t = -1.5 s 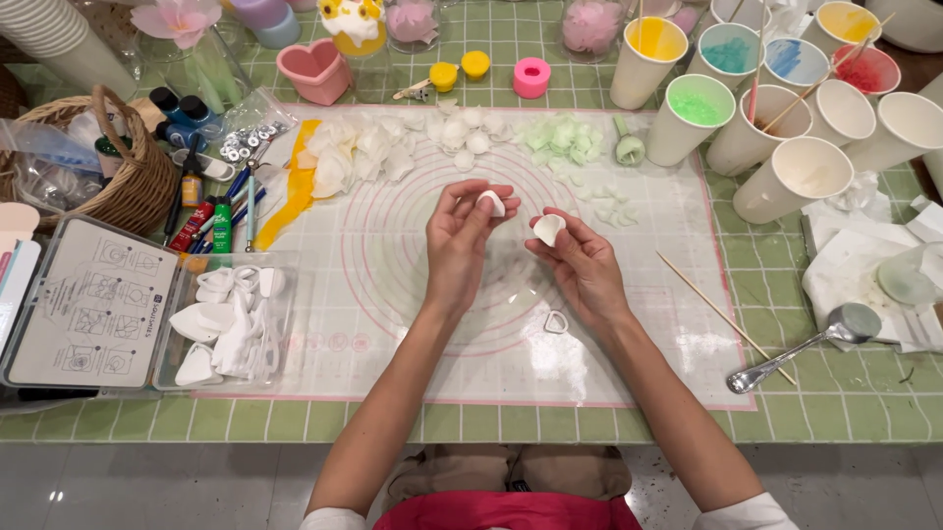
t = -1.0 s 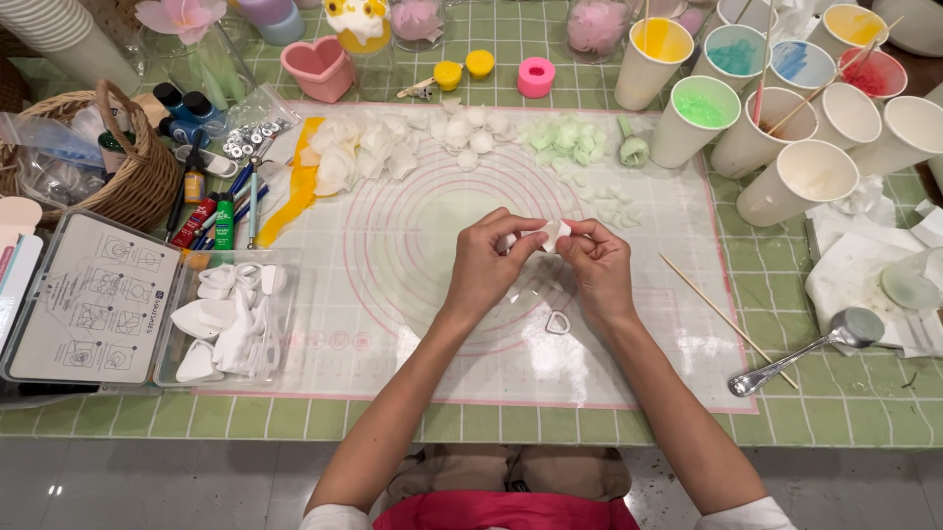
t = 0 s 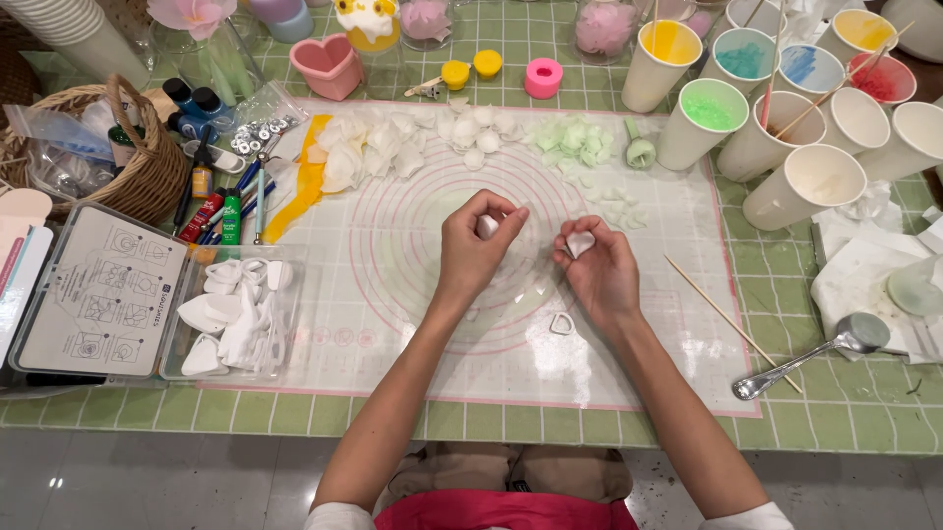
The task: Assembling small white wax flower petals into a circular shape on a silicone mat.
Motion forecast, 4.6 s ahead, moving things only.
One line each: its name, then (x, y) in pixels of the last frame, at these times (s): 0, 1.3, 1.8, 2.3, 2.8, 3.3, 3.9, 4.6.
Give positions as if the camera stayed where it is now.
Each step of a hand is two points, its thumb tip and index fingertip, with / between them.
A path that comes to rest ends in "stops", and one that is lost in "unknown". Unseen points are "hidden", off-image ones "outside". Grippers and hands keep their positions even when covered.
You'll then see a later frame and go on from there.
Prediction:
small white petal-shaped cutter: (561, 324) (561, 324) (561, 324) (561, 324) (529, 288) (506, 217) (515, 213) (520, 211)
white silicone petal mold, top half: (488, 225) (517, 243) (512, 244) hidden hidden hidden hidden hidden
white silicone petal mold, bottom half: (579, 243) (593, 268) (596, 268) (693, 227) (685, 234) hidden hidden hidden
thin pale wax petal: (528, 208) (553, 227) (555, 226) (670, 212) (662, 209) stops
left hand: (523, 213)/(515, 219) (550, 233)/(540, 238) (552, 231)/(544, 235) (551, 301)/(559, 286) (534, 306)/(531, 279) (510, 231)/(505, 210) (513, 212)/(511, 196) (519, 212)/(514, 206)
right hand: (592, 227)/(582, 225) (558, 241)/(562, 230) (563, 240)/(563, 232) (675, 212)/(681, 211) (667, 217)/(673, 203) (545, 240)/(532, 217) (544, 236)/(525, 212) (539, 221)/(531, 225)

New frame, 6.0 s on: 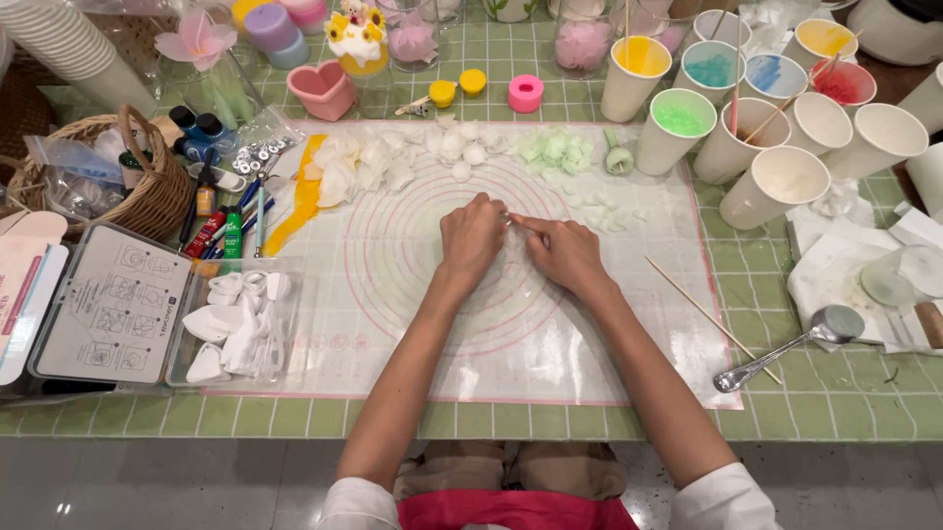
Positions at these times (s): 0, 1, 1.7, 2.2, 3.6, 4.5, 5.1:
right hand: (534, 241)/(515, 222) (533, 239)/(524, 220) (511, 254)/(522, 220) (512, 257)/(523, 221) (512, 256)/(527, 220) (513, 256)/(517, 221) (521, 240)/(519, 201)

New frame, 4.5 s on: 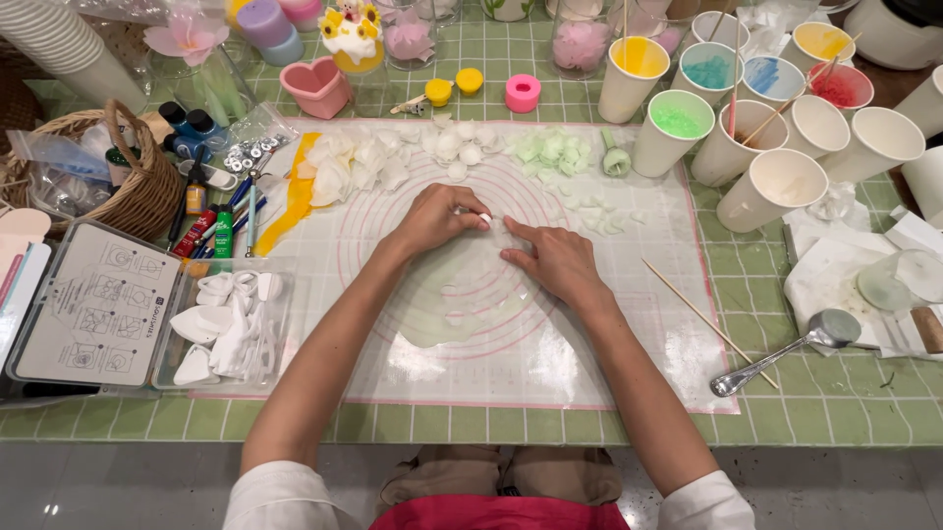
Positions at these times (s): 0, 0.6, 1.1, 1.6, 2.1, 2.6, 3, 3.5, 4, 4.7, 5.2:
small white petal-shaped cutter: (485, 218) (502, 222) (494, 245) (485, 223) (532, 341) stops
white silicone petal mold, top half: hidden hidden hidden hidden hidden hidden (455, 230) (454, 242) (458, 244) (461, 246) (466, 247)
white silicone petal mold, bottom half: hidden (549, 243) (545, 259) (553, 254) (561, 249) (538, 251) (520, 253) (500, 250) (498, 250) (522, 235) (558, 212)
thin pale wax petal: hidden (503, 224) (495, 245) (511, 236) (539, 213) (511, 223) (498, 230) (493, 240) (497, 246) (520, 232) (558, 209)
left hand: (485, 231)/(487, 217) (498, 222)/(506, 219) (493, 248)/(505, 240) (486, 222)/(490, 220) (526, 312)/(528, 297) (503, 226)/(505, 224) (487, 224)/(489, 221) (491, 251)/(491, 247) (493, 253)/(487, 248) (493, 234)/(496, 229) (524, 364)/(531, 331)
right hand: (502, 257)/(506, 222) (509, 242)/(507, 202) (504, 252)/(494, 228) (524, 226)/(516, 234) (551, 213)/(541, 216) (522, 231)/(511, 232) (532, 238)/(513, 214) (513, 240)/(498, 234) (513, 239)/(492, 235) (532, 230)/(516, 221) (574, 206)/(558, 196)

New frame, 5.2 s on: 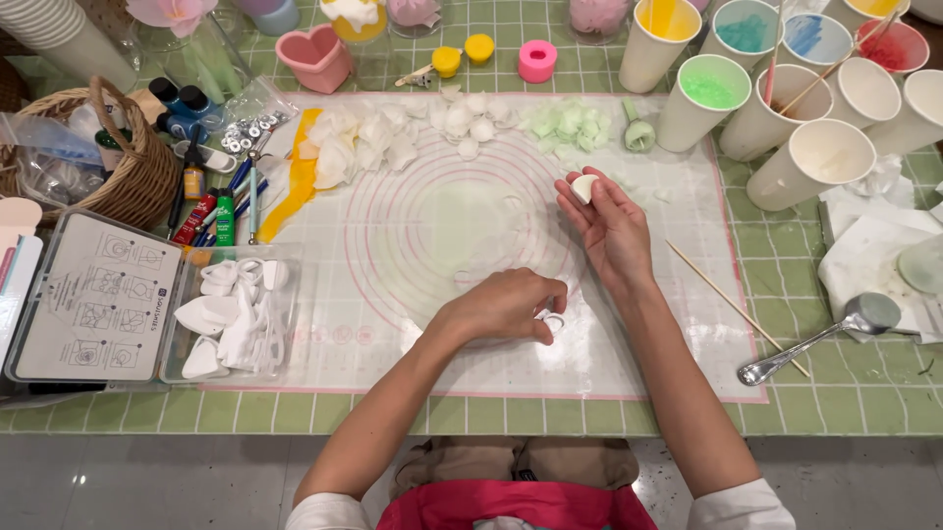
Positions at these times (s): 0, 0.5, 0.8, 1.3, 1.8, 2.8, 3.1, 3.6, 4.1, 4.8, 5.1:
small white petal-shaped cutter: (553, 322) (527, 209) (525, 218) (547, 273) (565, 324) stops
white silicone petal mold, top half: (487, 227) (494, 229) (504, 228) (506, 224) (507, 220) (521, 213) (528, 209) (536, 212) (539, 220) (535, 213) (534, 204)
white silicone petal mold, bottom half: (584, 188) (543, 208) (535, 215) (600, 183) (566, 194) (528, 220) (530, 216) (539, 221) (544, 226) (541, 219) (539, 208)
thin pale wax petal: (584, 185) (543, 205) (534, 213) (599, 180) (566, 191) hidden hidden hidden hidden hidden hidden
left hand: (546, 347)/(553, 313) (533, 226)/(521, 196) (529, 233)/(529, 203) (545, 280)/(547, 247) (515, 223)/(522, 202) (524, 219)/(516, 213) (529, 221)/(517, 200) (550, 240)/(554, 186) (534, 215)/(546, 201) (534, 212)/(547, 192) (527, 199)/(523, 165)
right hand: (601, 182)/(583, 171) (567, 201)/(542, 190) (556, 209)/(533, 197) (618, 185)/(599, 171) (589, 193)/(570, 180) (547, 213)/(525, 197) (538, 219)/(529, 197) (538, 229)/(531, 196) (540, 228)/(528, 207) (541, 223)/(526, 202) (553, 208)/(533, 189)

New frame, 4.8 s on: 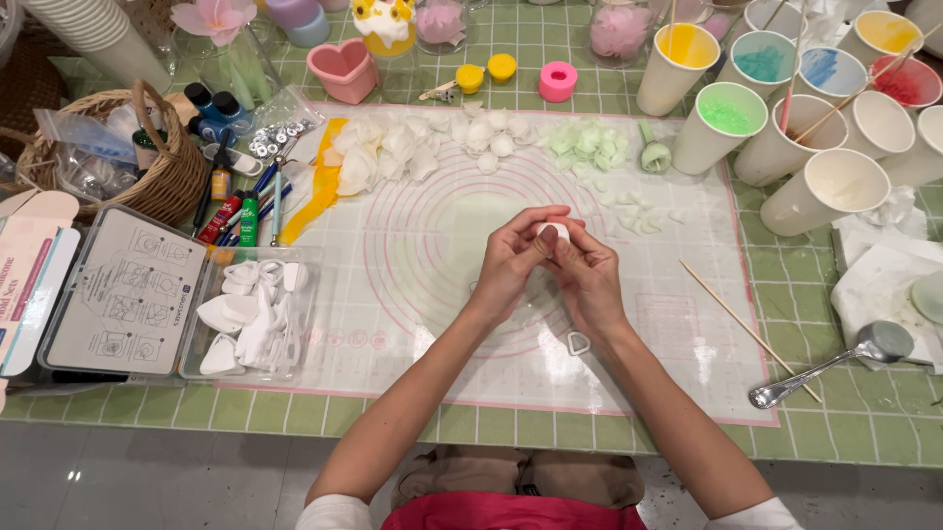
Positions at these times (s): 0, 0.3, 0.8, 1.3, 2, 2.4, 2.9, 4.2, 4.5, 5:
small white petal-shaped cutter: (578, 343) (578, 343) (578, 343) (578, 343) (578, 343) (578, 343) (578, 343) (584, 336) (591, 338) (529, 237)
white silicone petal mold, top half: (553, 231) (552, 222) (549, 230) (527, 229) (494, 228) (508, 235) (509, 234) hidden hidden hidden
white silicone petal mold, bottom half: (558, 237) (556, 226) (557, 231) (568, 225) (589, 242) (588, 261) (594, 257) hidden hidden hidden
thin pale wax petal: hidden hidden hidden (565, 224) (540, 213) (552, 224) (558, 223) (670, 200) (667, 203) hidden
left hand: (553, 231)/(566, 211) (547, 217)/(543, 184) (548, 216)/(552, 211) (523, 206)/(550, 209) (532, 216)/(529, 220) (545, 225)/(540, 231) (549, 223)/(550, 230) (586, 347)/(584, 325) (581, 358)/(589, 332) (532, 258)/(524, 233)
right hand: (559, 241)/(544, 219) (570, 227)/(551, 207) (566, 231)/(552, 212) (583, 224)/(569, 220) (562, 235)/(565, 228) (555, 238)/(561, 229) (559, 236)/(568, 228) (675, 198)/(683, 196) (673, 202)/(682, 202) (679, 204)/(685, 202)

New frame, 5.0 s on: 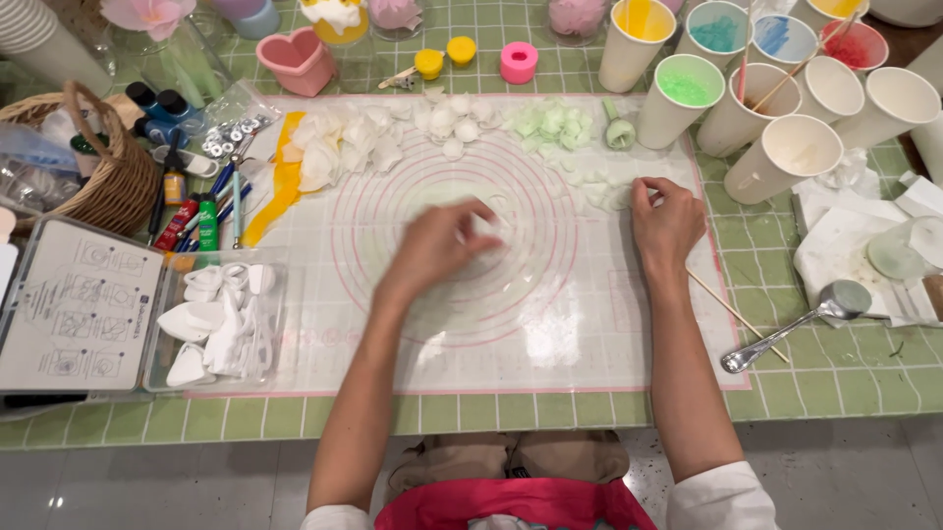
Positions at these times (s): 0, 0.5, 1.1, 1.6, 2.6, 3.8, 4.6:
small white petal-shaped cutter: (488, 225) (515, 270) (417, 289) (421, 314) (430, 314) (430, 327) (425, 342)
white silicone petal mold, bottom half: hidden (580, 214) (490, 290) hidden hidden hidden hidden
left hand: (497, 246)/(487, 221) (515, 287)/(514, 259) (420, 302)/(413, 283) (425, 326)/(417, 304) (425, 319)/(427, 306) (437, 334)/(430, 317) (428, 344)/(420, 331)
right hand: (640, 182)/(647, 179) (553, 200)/(546, 192) (470, 290)/(456, 278) (449, 324)/(433, 303) (440, 323)/(451, 322) (446, 351)/(440, 301) (444, 350)/(445, 299)

